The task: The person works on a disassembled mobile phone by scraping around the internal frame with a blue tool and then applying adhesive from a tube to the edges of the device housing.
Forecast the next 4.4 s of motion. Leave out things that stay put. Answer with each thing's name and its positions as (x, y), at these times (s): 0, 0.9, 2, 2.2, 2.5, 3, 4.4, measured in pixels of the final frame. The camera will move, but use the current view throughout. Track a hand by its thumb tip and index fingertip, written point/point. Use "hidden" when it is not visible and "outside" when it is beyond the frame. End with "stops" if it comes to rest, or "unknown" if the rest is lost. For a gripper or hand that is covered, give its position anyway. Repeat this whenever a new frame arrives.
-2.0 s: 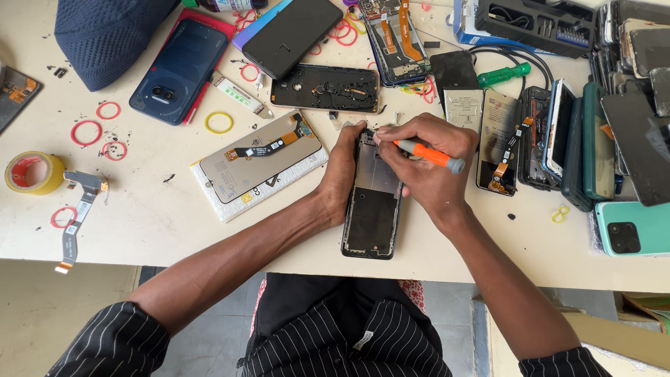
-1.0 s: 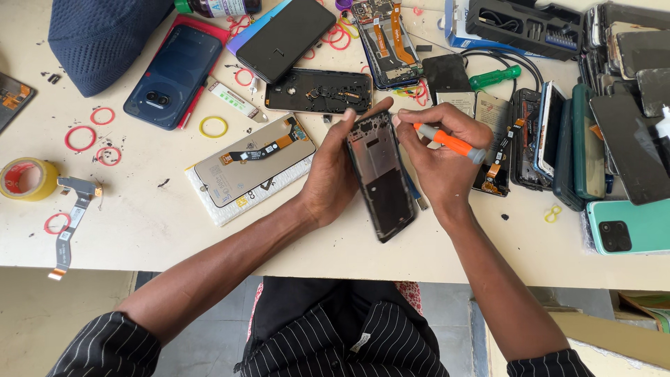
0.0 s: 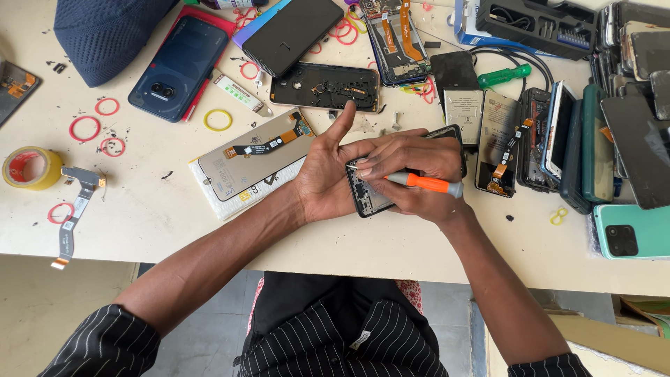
disassembled phone housing frame: (403, 170) (386, 149) (379, 155) (378, 156) (376, 161) (379, 166) (380, 198)
orange and grey screwdriver: (417, 182) (405, 197) (424, 164) (420, 171) (427, 169) (463, 143) (420, 177)
left hand: (348, 106)/(411, 140) (370, 113)/(407, 111) (365, 121)/(391, 102) (366, 121)/(389, 103) (368, 125)/(395, 111) (373, 130)/(405, 110) (348, 133)/(398, 130)
right hand: (362, 178)/(370, 173) (355, 198)/(360, 193) (377, 148)/(381, 144) (368, 154)/(378, 157) (380, 154)/(388, 153) (415, 118)/(422, 116) (383, 147)/(387, 146)

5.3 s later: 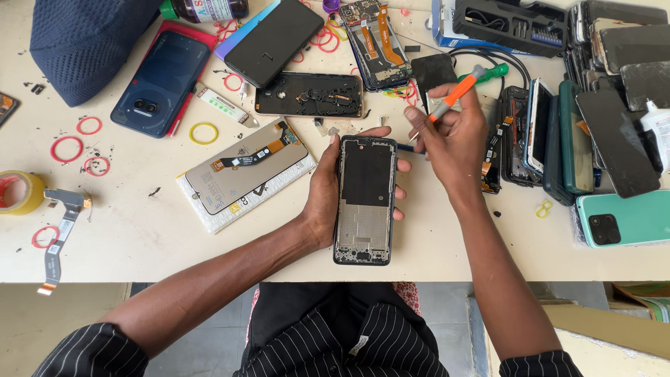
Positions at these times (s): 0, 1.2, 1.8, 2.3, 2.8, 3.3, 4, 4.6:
disassembled phone housing frame: (365, 200) (378, 174) (390, 149) (330, 165) (346, 177) (352, 177) stops
orange and grey screwdriver: (448, 102) (406, 124) stops
blue-handled brush tool: (406, 148) (406, 148) (393, 145) (386, 144) (432, 135) (452, 97) (404, 107) (420, 112)
left hand: (332, 131)/(390, 130) (265, 79)/(302, 65) (280, 90)/(336, 76) (277, 87)/(354, 87) (306, 100)/(367, 107) (305, 106)/(360, 120) (308, 109)/(364, 121) (309, 111)/(371, 126)
right hand: (409, 110)/(432, 96) (389, 196)/(375, 176) (418, 135)/(385, 159) (385, 148)/(382, 138) (425, 99)/(428, 86) (426, 94)/(405, 100) (369, 121)/(370, 114) (379, 116)/(381, 107)

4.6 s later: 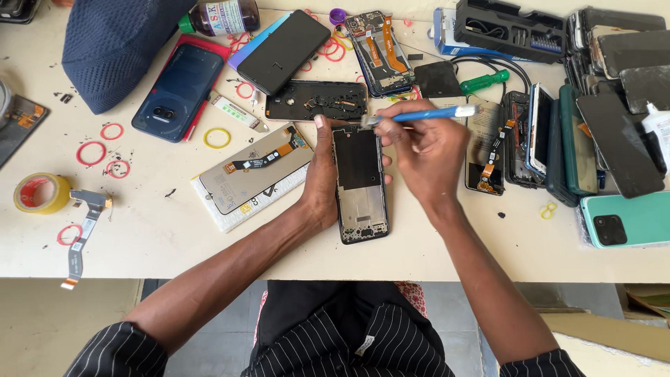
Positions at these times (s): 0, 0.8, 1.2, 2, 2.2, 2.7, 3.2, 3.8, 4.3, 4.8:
disassembled phone housing frame: (360, 183) (358, 182) (355, 183) (314, 136) (323, 138) (352, 173) (364, 192) (363, 193) (358, 188) (356, 181)
blue-handled brush tool: (419, 115) (400, 145) (398, 153) (407, 172) (388, 186) (380, 195) (431, 131) (423, 150) (432, 140) (480, 121)
left hand: (316, 118)/(375, 132) (311, 116)/(362, 122) (306, 113)/(361, 116) (243, 71)/(305, 63) (257, 80)/(314, 67) (319, 98)/(373, 111) (331, 117)/(383, 138) (335, 114)/(394, 126) (322, 111)/(387, 117) (321, 99)/(386, 110)
right hand: (382, 122)/(385, 113) (374, 132)/(380, 127) (373, 134)/(382, 136) (367, 176)/(376, 178) (346, 197)/(355, 199) (346, 220)/(351, 216) (386, 122)/(393, 122) (382, 146)/(386, 139) (388, 129)/(394, 129) (441, 110)/(445, 114)

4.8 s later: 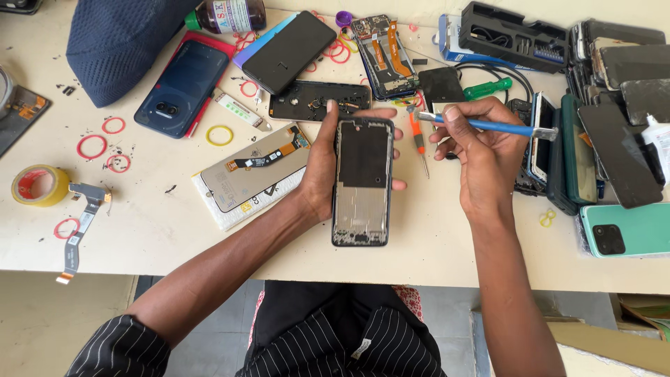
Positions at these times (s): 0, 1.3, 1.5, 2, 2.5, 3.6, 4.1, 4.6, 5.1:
disassembled phone housing frame: (362, 181) (405, 169) (394, 171) (408, 174) (386, 198) stops
blue-handled brush tool: (488, 125) (404, 127) (392, 128) stops
white adhesive tube: (658, 145) (658, 145) (658, 145) (658, 145) hidden (401, 149) (399, 138) (385, 113) (377, 168)
left hand: (330, 99)/(394, 112) (330, 91)/(342, 67) (318, 86)/(330, 76) (343, 93)/(371, 100) (389, 165)/(394, 141) (405, 171)/(407, 120) (398, 156)/(402, 122) (365, 117)/(377, 92) (375, 122)/(376, 100)
right hand: (449, 112)/(453, 117) (422, 149)/(398, 127) (401, 188)/(394, 159) (421, 150)/(393, 143) (661, 129)/outside (400, 156)/(413, 108) (411, 133)/(412, 119) (421, 119)/(392, 124) (388, 150)/(380, 131)

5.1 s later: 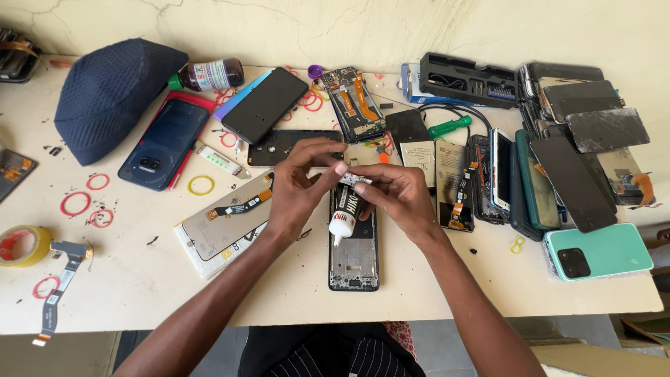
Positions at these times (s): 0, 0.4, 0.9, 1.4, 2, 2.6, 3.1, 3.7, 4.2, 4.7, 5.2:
white adhesive tube: (345, 209) (355, 211) (356, 204) (355, 207) (355, 214) (375, 198) (373, 175) (375, 183) (380, 177) (351, 174) (351, 188)
left hand: (344, 167)/(345, 147) (355, 182)/(357, 171) (353, 180)/(353, 171) (355, 184)/(354, 172) (358, 181)/(357, 186) (360, 196)/(365, 161) (355, 187)/(351, 179) (357, 195)/(354, 189) (359, 187)/(365, 170) (362, 182)/(368, 166) (374, 195)/(376, 176)
right hand: (361, 190)/(353, 172) (366, 186)/(370, 181) (369, 184)/(365, 174) (365, 186)/(364, 173) (366, 189)/(370, 187) (384, 174)/(383, 173) (356, 196)/(362, 173) (361, 198)/(365, 185) (364, 187)/(379, 177) (383, 183)/(383, 177) (390, 179)/(390, 176)

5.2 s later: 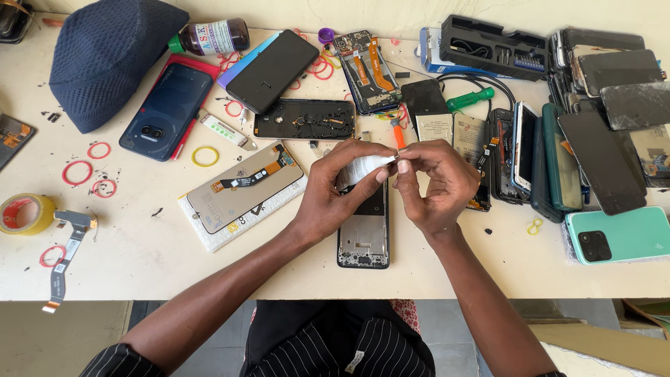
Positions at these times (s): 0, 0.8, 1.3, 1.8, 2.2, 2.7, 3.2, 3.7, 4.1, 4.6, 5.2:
white adhesive tube: (363, 170) (365, 177) (366, 180) (363, 182) (371, 180) (373, 178) (373, 180) stops
left hand: (387, 176)/(390, 155) (388, 179)/(391, 152) (379, 176)/(389, 153) (384, 177)/(392, 151) (386, 174)/(397, 152) (378, 166)/(391, 152) (383, 167)/(392, 152) (380, 164)/(396, 155) (373, 157)/(392, 152) (383, 176)/(391, 154) (384, 172)/(392, 155)

